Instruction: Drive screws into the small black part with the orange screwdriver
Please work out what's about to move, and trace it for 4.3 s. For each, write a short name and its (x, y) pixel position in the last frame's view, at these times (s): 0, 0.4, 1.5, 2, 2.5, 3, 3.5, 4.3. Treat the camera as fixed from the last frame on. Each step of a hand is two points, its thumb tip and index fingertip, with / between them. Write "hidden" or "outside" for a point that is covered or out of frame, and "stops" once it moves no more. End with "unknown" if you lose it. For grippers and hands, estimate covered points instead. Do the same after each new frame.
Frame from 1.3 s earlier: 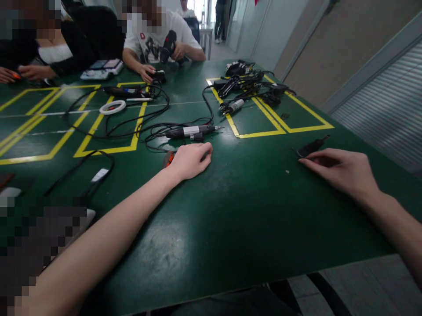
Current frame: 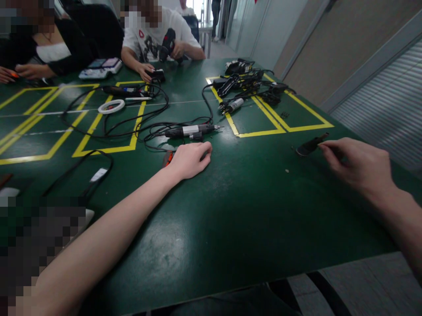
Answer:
right hand: (322, 150)/(316, 149) (312, 148)/(308, 150) (303, 150)/(304, 151) (308, 146)/(305, 148) (309, 146)/(305, 148) (307, 147)/(309, 150) (305, 144)/(311, 128) (305, 143)/(312, 132)

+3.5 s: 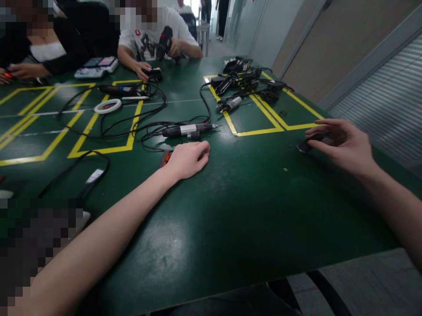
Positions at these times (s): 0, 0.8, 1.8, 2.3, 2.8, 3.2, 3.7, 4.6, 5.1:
right hand: (303, 143)/(309, 126) (303, 141)/(311, 131) (301, 145)/(312, 134) (303, 147)/(317, 135) (303, 145)/(317, 145) (301, 146)/(309, 134) (299, 146)/(315, 133) (303, 146)/(307, 147) (310, 145)/(309, 148)

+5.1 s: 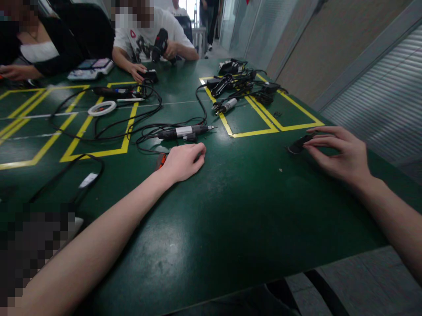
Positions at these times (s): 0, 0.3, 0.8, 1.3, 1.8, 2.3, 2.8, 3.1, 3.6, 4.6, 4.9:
right hand: (304, 146)/(303, 148) (305, 146)/(303, 148) (304, 146)/(304, 147) (306, 147)/(302, 146) (303, 148)/(301, 148) (300, 147)/(304, 146) (302, 146)/(303, 147) (301, 147)/(301, 148) (296, 150)/(310, 137) (290, 155)/(304, 128) (296, 153)/(317, 126)

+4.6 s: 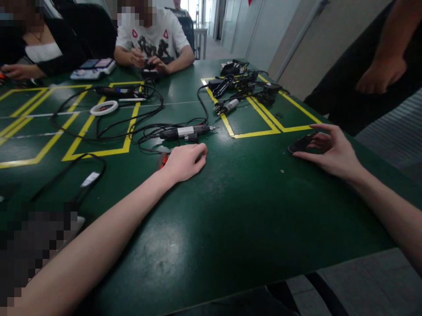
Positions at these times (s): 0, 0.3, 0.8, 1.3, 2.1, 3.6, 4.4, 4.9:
right hand: (292, 156)/(307, 129) (298, 154)/(320, 127) (298, 161)/(288, 157) (291, 155)/(281, 153) (290, 155)/(284, 158) (308, 145)/(303, 146) (308, 146)/(300, 143) (302, 148)/(298, 146)

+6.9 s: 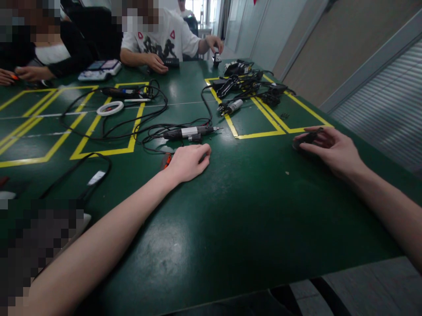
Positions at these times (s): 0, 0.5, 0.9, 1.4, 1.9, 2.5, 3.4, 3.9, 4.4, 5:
small black plastic part: (305, 140) (280, 153) (235, 168) (200, 184) (203, 195) (190, 185) (197, 186) stops
orange and black screwdriver: (167, 162) (167, 162) (161, 175) (175, 163) (240, 158) (240, 144) (222, 154) (227, 151) (225, 151) (226, 158)
left hand: (207, 156)/(207, 157) (204, 154)/(202, 153) (172, 166)/(162, 159) (194, 157)/(191, 142) (288, 172)/(254, 116) (196, 196)/(208, 171) (207, 200)/(205, 184) (208, 197)/(208, 185) (207, 197)/(207, 185) (212, 199)/(202, 190)
right hand: (295, 147)/(303, 132) (275, 163)/(275, 143) (233, 182)/(228, 161) (197, 203)/(188, 179) (234, 193)/(222, 173) (229, 165)/(224, 154) (214, 175)/(207, 164) (217, 175)/(209, 164) (214, 176)/(212, 164) (204, 189)/(212, 156)

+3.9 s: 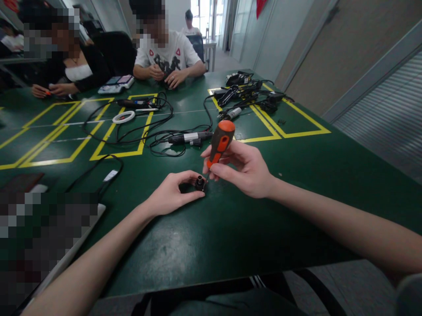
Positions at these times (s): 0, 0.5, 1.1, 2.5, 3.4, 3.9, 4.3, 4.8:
small black plastic part: (196, 184) (197, 184) (199, 186) (200, 190) (205, 189) (204, 188) (206, 185) (203, 188)
left hand: (206, 194)/(206, 185) (205, 194)/(206, 184) (210, 196)/(201, 188) (202, 199)/(209, 190) (205, 202)/(208, 186) (209, 197)/(203, 188) (206, 191)/(209, 185) (208, 201)/(197, 193)
right hand: (207, 171)/(203, 163) (205, 172)/(206, 163) (197, 181)/(205, 156) (217, 164)/(206, 133) (229, 147)/(216, 128) (237, 144)/(213, 127) (233, 146)/(213, 127) (233, 148)/(214, 131)

